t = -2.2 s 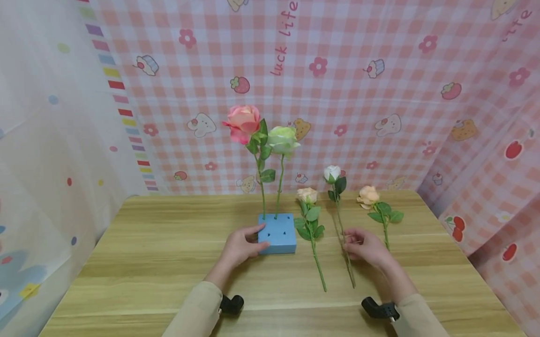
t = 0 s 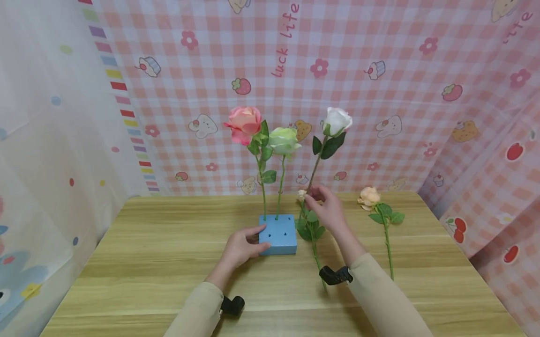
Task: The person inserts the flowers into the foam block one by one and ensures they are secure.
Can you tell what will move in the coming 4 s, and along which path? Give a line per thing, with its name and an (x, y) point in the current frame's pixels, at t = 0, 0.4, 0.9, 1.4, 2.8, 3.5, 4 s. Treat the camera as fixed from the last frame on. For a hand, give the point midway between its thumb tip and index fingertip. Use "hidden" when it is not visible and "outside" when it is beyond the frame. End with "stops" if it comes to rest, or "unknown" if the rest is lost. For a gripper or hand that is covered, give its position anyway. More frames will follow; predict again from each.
white rose with dark leaves: (319, 158) (309, 159) (306, 160) (302, 164) (298, 170) stops
right hand: (303, 193) (297, 189) (293, 190) (291, 194) (290, 202) (294, 207) (301, 222)

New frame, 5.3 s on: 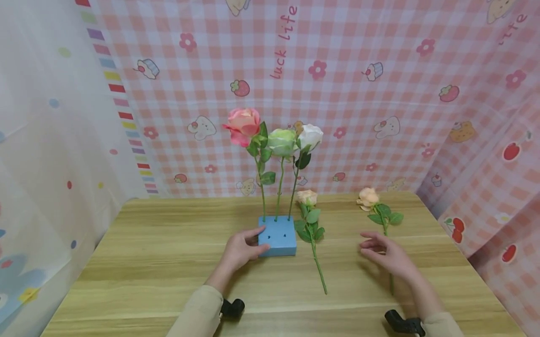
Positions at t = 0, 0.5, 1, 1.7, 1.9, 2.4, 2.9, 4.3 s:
right hand: (356, 238) (378, 238) (383, 244) (381, 248) stops

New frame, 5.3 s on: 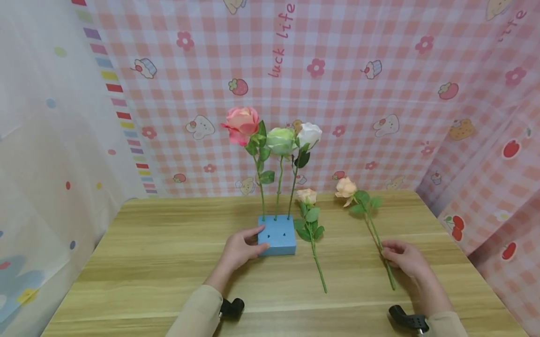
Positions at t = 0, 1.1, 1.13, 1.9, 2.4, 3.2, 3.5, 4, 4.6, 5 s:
peach rose with green stem: (370, 220) (366, 193) (366, 192) (337, 190) (307, 186) (273, 186) (267, 186) (264, 187) (262, 191) (263, 192)
right hand: (376, 245) (354, 227) (354, 226) (326, 221) (302, 217) (274, 210) (268, 208) (266, 212) (266, 217) (266, 218)

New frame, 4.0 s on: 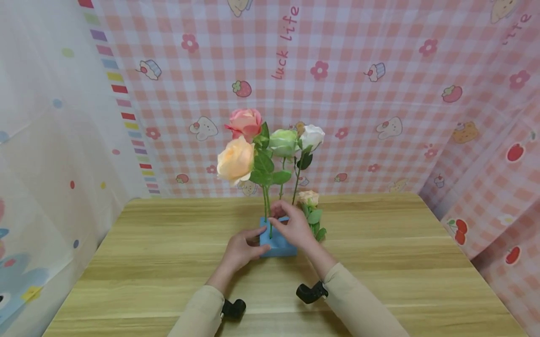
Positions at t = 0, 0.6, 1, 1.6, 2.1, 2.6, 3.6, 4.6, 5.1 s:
right hand: (268, 214) (268, 218) (268, 219) (270, 220) (287, 232) (308, 240) (312, 253) stops

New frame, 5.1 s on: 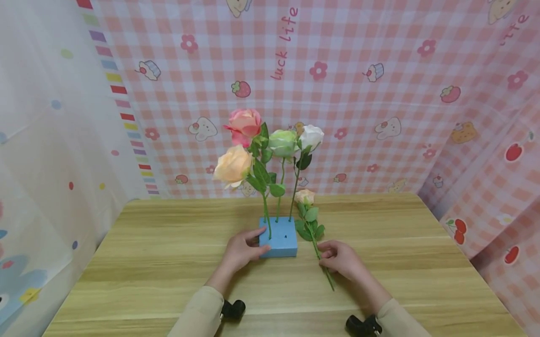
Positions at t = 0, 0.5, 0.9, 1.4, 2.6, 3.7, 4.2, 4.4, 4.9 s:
pale peach rose with bushy leaves: (312, 234) (314, 230) (319, 222) (322, 204) (310, 193) (295, 194) stops
right hand: (315, 252) (317, 251) (320, 244) (316, 233) (298, 218) (285, 217) stops

